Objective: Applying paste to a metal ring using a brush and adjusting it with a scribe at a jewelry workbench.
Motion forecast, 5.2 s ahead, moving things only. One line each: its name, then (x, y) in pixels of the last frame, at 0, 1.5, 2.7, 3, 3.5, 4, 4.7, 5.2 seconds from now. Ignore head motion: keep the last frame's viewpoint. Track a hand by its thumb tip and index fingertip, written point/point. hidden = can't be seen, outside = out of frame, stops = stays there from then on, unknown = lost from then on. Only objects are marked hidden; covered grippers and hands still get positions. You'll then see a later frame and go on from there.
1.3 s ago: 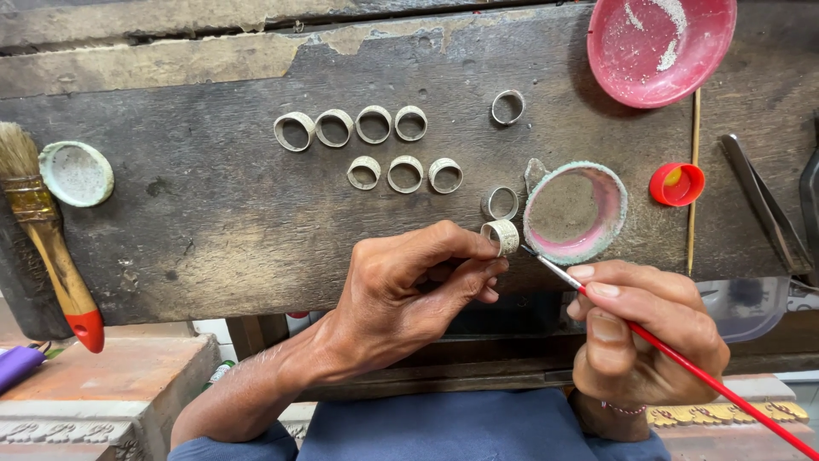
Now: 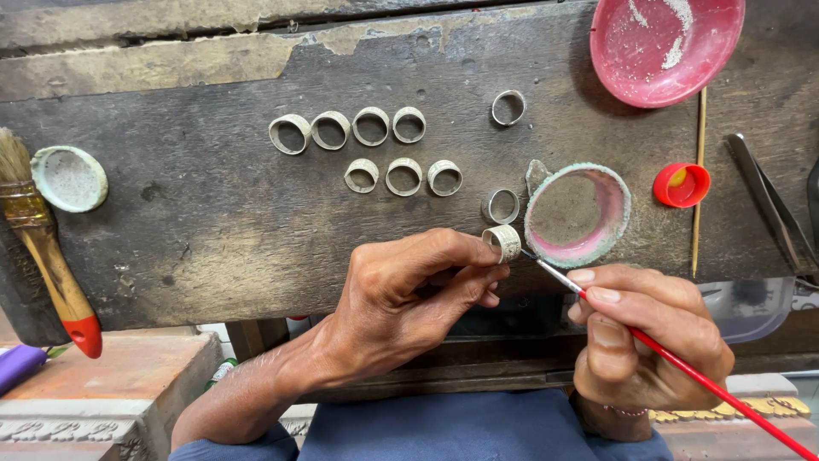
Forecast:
thin red-handled paintbrush: (671, 355) (673, 357) (679, 360) (682, 367) (687, 368) (684, 365) (679, 365) (669, 361)
left hand: (494, 277)/(493, 267) (494, 278)/(497, 269) (495, 282)/(497, 270) (496, 281)/(498, 270) (498, 290)/(492, 279) (497, 284)/(487, 272) (488, 278)/(481, 264) (478, 274)/(474, 264)

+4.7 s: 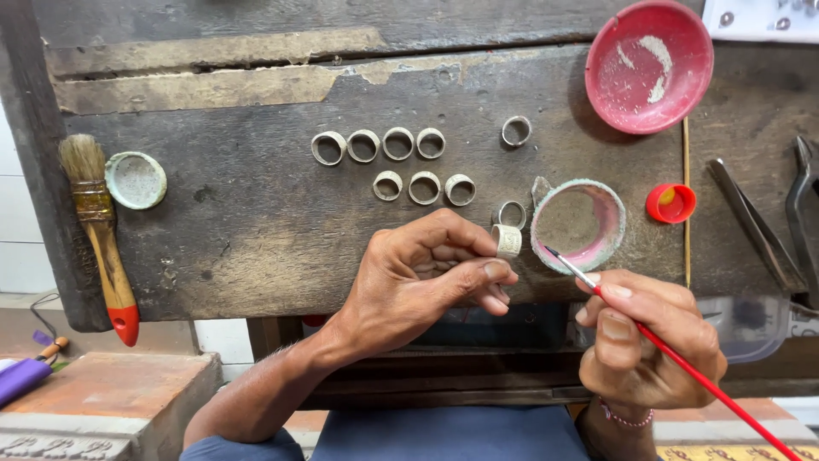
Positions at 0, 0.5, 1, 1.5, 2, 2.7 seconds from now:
wide patterned silver ring: (507, 241) (502, 238) (493, 236) stops
thin red-handled paintbrush: (673, 355) (664, 353) (664, 349) (661, 346) stops
left hand: (501, 271)/(494, 260) (492, 267)/(488, 261) (490, 263)/(488, 258) (487, 262)/(483, 259) (490, 263)/(485, 260) (497, 282)/(476, 262)

